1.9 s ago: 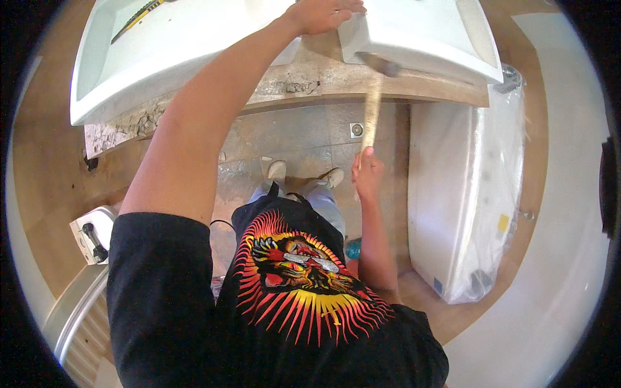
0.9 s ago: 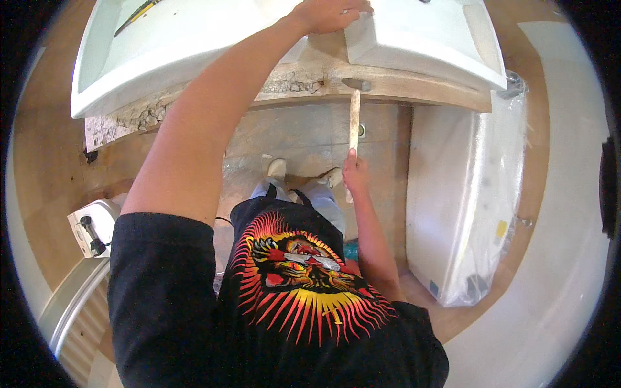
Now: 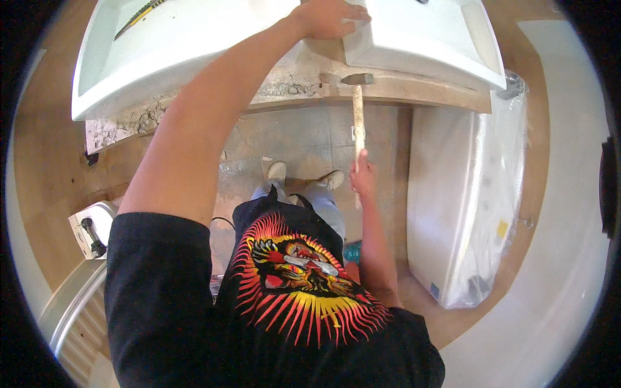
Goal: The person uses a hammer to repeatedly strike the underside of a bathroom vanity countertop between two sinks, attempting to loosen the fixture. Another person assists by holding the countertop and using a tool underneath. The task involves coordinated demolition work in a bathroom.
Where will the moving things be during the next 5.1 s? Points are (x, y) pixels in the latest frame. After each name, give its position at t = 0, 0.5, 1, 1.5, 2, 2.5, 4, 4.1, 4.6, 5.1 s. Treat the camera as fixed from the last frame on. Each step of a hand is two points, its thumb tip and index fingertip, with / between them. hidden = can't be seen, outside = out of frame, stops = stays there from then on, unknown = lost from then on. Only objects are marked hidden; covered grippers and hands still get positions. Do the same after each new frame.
hammer with a wooden handle: (359, 124) (366, 115) (382, 124) (351, 129) (371, 119) (388, 127) (380, 122) (392, 123) (406, 130) (384, 131)
left hand: (348, 21)/(362, 13) (337, 25)/(362, 17) (334, 14)/outside (308, 17)/outside (292, 10)/outside (294, 11)/(284, 2) (296, 11)/outside (289, 11)/outside (294, 11)/(286, 0) (294, 10)/outside
right hand: (356, 148)/(351, 163) (363, 148)/(353, 170) (363, 156)/(352, 173) (352, 153)/(345, 172) (370, 146)/(362, 166) (382, 153)/(366, 170) (372, 150)/(370, 160) (386, 146)/(377, 160) (381, 155)/(372, 165) (383, 153)/(370, 165)

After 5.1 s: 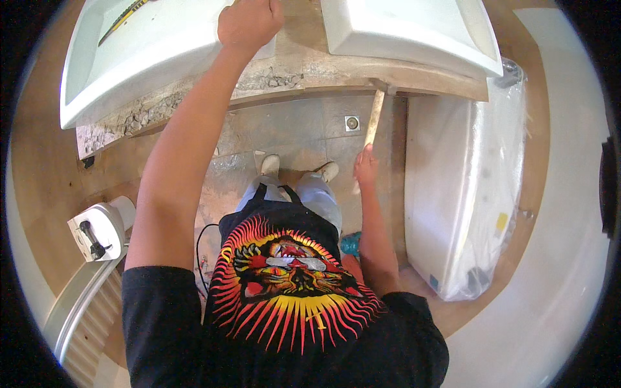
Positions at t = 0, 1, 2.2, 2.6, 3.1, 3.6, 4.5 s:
hammer with a wooden handle: (374, 122) (403, 108) (401, 110) (406, 113) (429, 111) (450, 120) (446, 119)
left hand: (270, 1)/outside outside (262, 1)/outside outside (256, 3)/outside outside (253, 2)/outside
right hand: (373, 145)/(360, 158) (400, 130)/(381, 147) (400, 134)/(389, 150) (405, 133)/(394, 149) (422, 131)/(407, 148) (437, 141)/(416, 150) (427, 137)/(410, 148)

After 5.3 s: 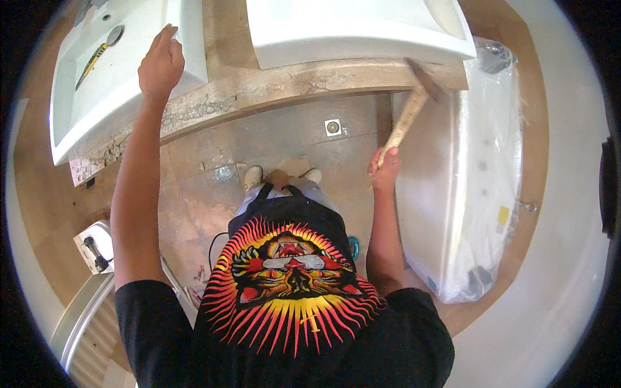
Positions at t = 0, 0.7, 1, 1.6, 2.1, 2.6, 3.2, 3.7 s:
hammer with a wooden handle: (406, 119) (376, 113) (396, 123) (389, 107) (419, 114) (408, 112) (377, 121) (384, 121)
left hand: (172, 40)/(173, 25) (167, 38)/(171, 22) (171, 38)/(174, 22) (166, 42)/(169, 25) (164, 44)/(166, 27) stops
right hand: (396, 147)/(377, 155) (376, 136)/(369, 151) (386, 140)/(373, 150) (390, 128)/(381, 145) (408, 137)/(395, 152) (400, 140)/(389, 158) (380, 148)/(376, 167) (387, 147)/(383, 165)

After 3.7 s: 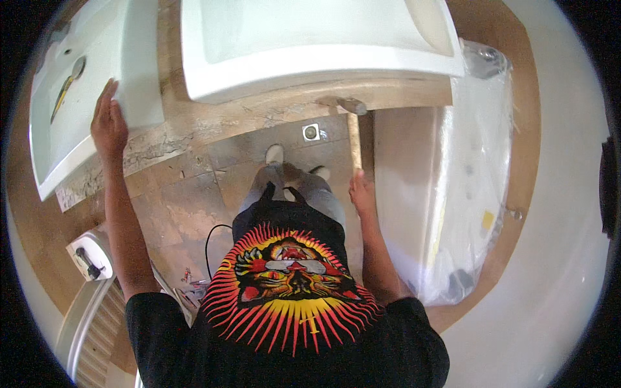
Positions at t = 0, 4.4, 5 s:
hammer with a wooden handle: (354, 143) (387, 174) (384, 178)
left hand: (113, 99)/(115, 80) (285, 156)/(278, 151) (282, 167)/(276, 165)
right hand: (356, 171)/(351, 188) (386, 194)/(394, 199) (385, 198)/(393, 201)

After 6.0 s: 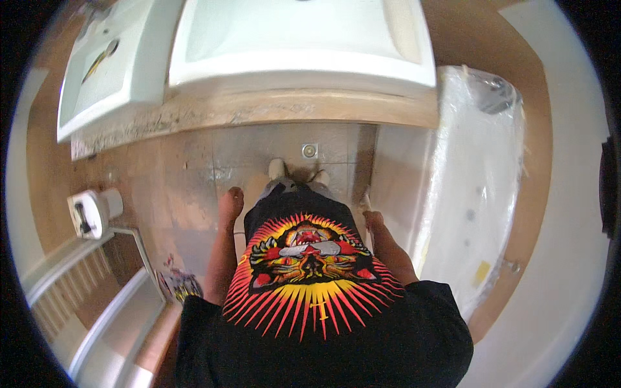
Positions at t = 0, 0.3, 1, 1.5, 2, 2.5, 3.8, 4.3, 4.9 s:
hammer with a wooden handle: (366, 202) (359, 201) (347, 207) (366, 210) (368, 214) (350, 245) (349, 207) (338, 177) (327, 145)
left hand: (240, 191)/(239, 190) (247, 183)/(246, 181) (237, 174)/(238, 174) (247, 208)/(247, 209) (226, 244)/(229, 243) (208, 259)/(210, 257) (249, 81)/(253, 64) (223, 228)/(223, 227) (248, 222)/(249, 220)
right hand: (361, 213)/(364, 219) (353, 215)/(360, 220) (336, 220)/(337, 224) (357, 221)/(360, 228) (360, 223)/(363, 230) (346, 258)/(352, 266) (340, 216)/(345, 221) (343, 207)/(352, 209) (331, 159)/(341, 159)

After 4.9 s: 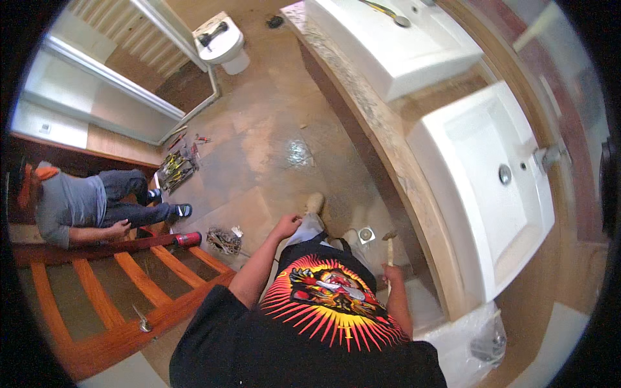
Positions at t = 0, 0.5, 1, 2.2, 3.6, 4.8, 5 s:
hammer with a wooden handle: (390, 255) (376, 301) (381, 249) (373, 234) (391, 154) (379, 149) (375, 149)
left hand: (299, 222)/(299, 221) (267, 249)/(266, 251) (271, 230)/(273, 231) (269, 235)/(270, 238) (258, 233)/(260, 235) (366, 64)/(371, 62) (397, 67)/(405, 64)
right hand: (381, 264)/(384, 272) (370, 306)/(368, 310) (374, 259)/(380, 265) (365, 245)/(373, 250) (382, 151)/(383, 159) (377, 148)/(366, 161) (372, 144)/(361, 158)

